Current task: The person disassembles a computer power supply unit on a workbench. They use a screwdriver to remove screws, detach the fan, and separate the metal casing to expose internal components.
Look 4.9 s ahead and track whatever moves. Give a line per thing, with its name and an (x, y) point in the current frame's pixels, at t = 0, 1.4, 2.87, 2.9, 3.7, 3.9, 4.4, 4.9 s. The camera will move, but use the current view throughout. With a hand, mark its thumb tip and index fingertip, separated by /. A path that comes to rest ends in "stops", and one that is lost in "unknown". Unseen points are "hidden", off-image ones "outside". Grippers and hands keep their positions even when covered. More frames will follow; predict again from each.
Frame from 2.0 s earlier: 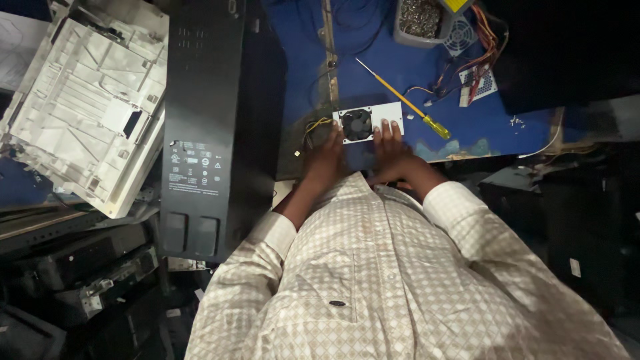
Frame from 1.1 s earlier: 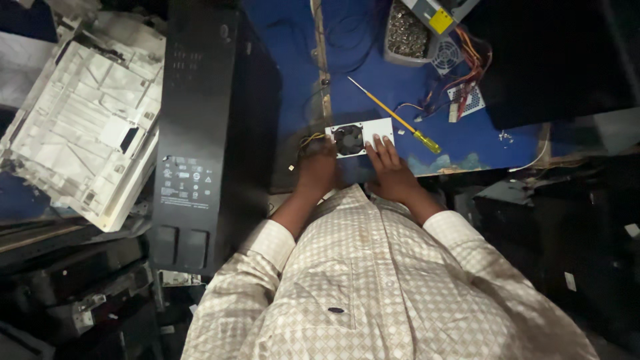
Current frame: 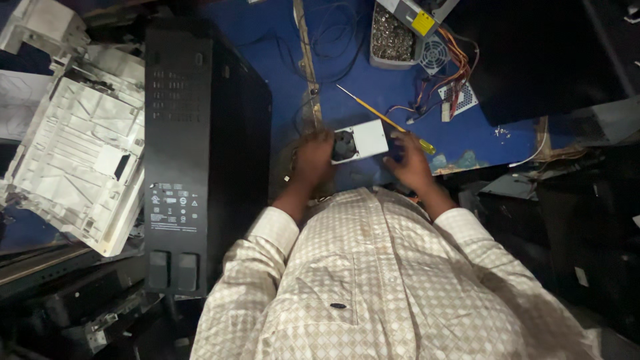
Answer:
left hand: (331, 156)/(331, 131) (332, 172)/(322, 140) (329, 152)/(320, 112) (329, 151)/(321, 111) (330, 143)/(322, 112) (329, 140)/(323, 114) stops
right hand: (386, 161)/(393, 135) (378, 164)/(385, 134) (379, 150)/(376, 142) (380, 149)/(376, 143) (380, 151)/(378, 145) (382, 155)/(378, 147) stops

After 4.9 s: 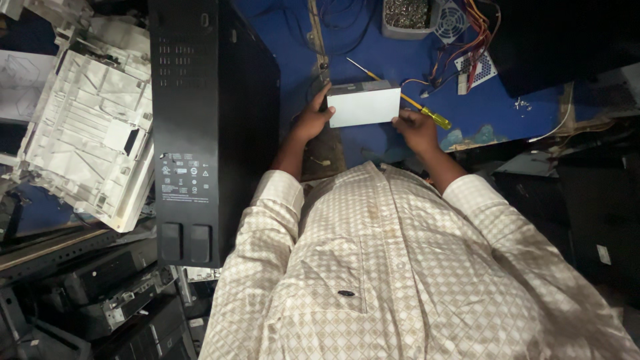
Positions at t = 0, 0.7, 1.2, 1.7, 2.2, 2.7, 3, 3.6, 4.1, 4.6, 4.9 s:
small silver power supply unit with black fan: (364, 104) (362, 105) (363, 107) (363, 107) (363, 110) (362, 111) (361, 115) (359, 122) (352, 128) (353, 143) (355, 141)
left hand: (339, 106)/(333, 78) (338, 106)/(332, 77) (337, 110)/(330, 82) (338, 110)/(332, 81) (335, 119)/(331, 90) (331, 128)/(327, 98) (330, 137)/(330, 107) (334, 130)/(324, 108) (322, 135)/(321, 117) (323, 165)/(318, 138) (327, 164)/(321, 136)
right hand: (393, 120)/(393, 112) (391, 120)/(390, 115) (392, 120)/(391, 115) (393, 120)/(391, 116) (391, 121)/(390, 119) (395, 114)/(396, 114) (394, 125)/(394, 120) (382, 132)/(392, 100) (379, 140)/(376, 111) (380, 161)/(381, 131) (384, 158)/(379, 118)

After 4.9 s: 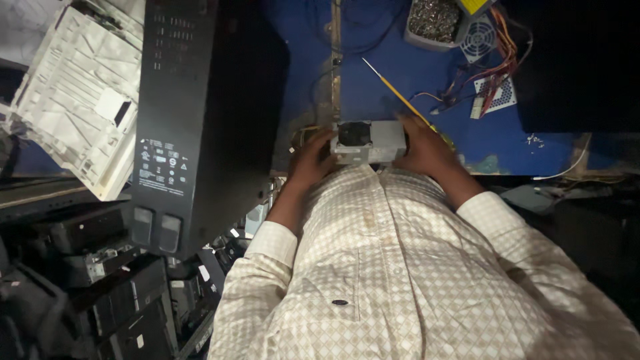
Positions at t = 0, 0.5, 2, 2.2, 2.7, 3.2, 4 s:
small silver power supply unit with black fan: (368, 141) (378, 144) (388, 132) (387, 133) (391, 131) (394, 123) (396, 118)
left hand: (336, 159)/(334, 131) (350, 165)/(349, 133) (362, 155)/(357, 109) (355, 147)/(358, 114) (362, 136)/(364, 122) (372, 145)/(364, 108) (378, 138)/(363, 97)
right hand: (395, 163)/(397, 121) (406, 166)/(405, 127) (415, 141)/(417, 127) (414, 144)/(416, 130) (419, 140)/(419, 130) (420, 133)/(422, 120) (420, 126)/(427, 110)

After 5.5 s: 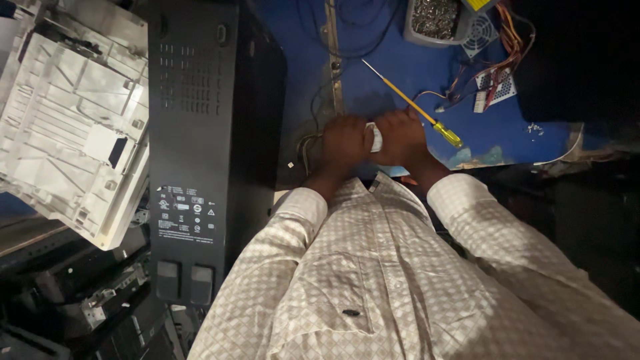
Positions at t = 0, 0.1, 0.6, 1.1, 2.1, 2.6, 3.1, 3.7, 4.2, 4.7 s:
small silver power supply unit with black fan: (373, 138) (374, 138) (373, 136) (375, 126) (378, 122) (361, 118) (348, 121) (346, 121) (354, 122) (358, 130)
left hand: (371, 130)/(362, 129) (371, 129)/(362, 126) (371, 127)/(361, 125) (373, 117)/(363, 117) (377, 111)/(366, 111) (361, 106)/(348, 99) (346, 106)/(329, 100) (341, 106)/(326, 102) (344, 110)/(338, 109) (348, 118)/(340, 114)
right hand: (370, 137)/(379, 130) (371, 147)/(380, 131) (373, 142)/(381, 130) (373, 135)/(382, 120) (375, 135)/(380, 108) (356, 130)/(364, 109) (346, 134)/(354, 110) (346, 137)/(349, 103) (395, 8)/outside (399, 18)/(411, 7)

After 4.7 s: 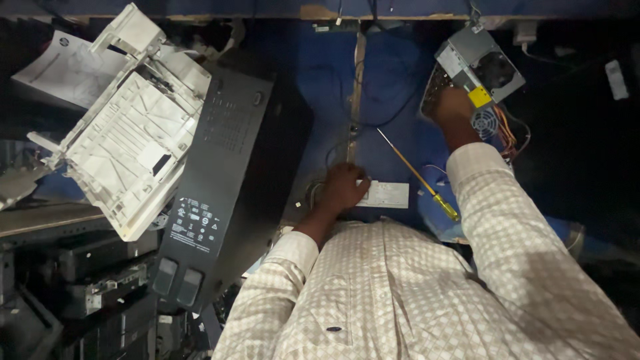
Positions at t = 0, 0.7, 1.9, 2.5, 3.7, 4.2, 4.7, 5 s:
small silver power supply unit with black fan: (376, 194) (380, 196) (384, 196) (379, 189) (375, 179) (378, 180) (381, 195) (383, 201)
left hand: (368, 181)/(363, 176) (372, 183)/(366, 179) (375, 184)/(368, 181) (369, 174)/(366, 171) (366, 164)/(358, 146) (366, 167)/(358, 150) (370, 180)/(364, 167) (369, 186)/(365, 170)
right hand: (430, 106)/(442, 98) (379, 132)/(376, 126) (370, 133)/(371, 132) (377, 177)/(385, 181) (370, 160)/(369, 150) (391, 136)/(389, 135) (384, 102)/(388, 89) (383, 100)/(390, 84)

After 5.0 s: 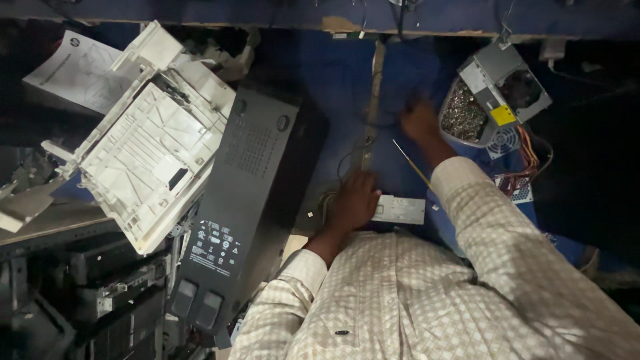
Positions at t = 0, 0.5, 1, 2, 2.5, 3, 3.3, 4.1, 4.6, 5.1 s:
small silver power supply unit with black fan: (392, 209) (390, 207) (391, 208) (392, 200) (392, 200) (392, 200) (392, 200) (392, 200) (388, 200) (385, 195)
left hand: (379, 194)/(375, 177) (379, 192)/(376, 179) (379, 193)/(375, 179) (420, 220)/(424, 213) (414, 241)/(418, 238) (358, 160)/(362, 169) (346, 144)/(344, 151) (349, 149)/(351, 148) (360, 208)/(353, 186) (361, 220)/(356, 189)
right hand: (396, 105)/(404, 89) (409, 112)/(410, 106) (409, 108)/(413, 101) (436, 221)/(433, 217) (422, 263)/(431, 236) (428, 198)/(428, 190) (419, 228)/(416, 214) (418, 223)/(417, 210) (387, 210)/(391, 179) (383, 166)/(392, 176)

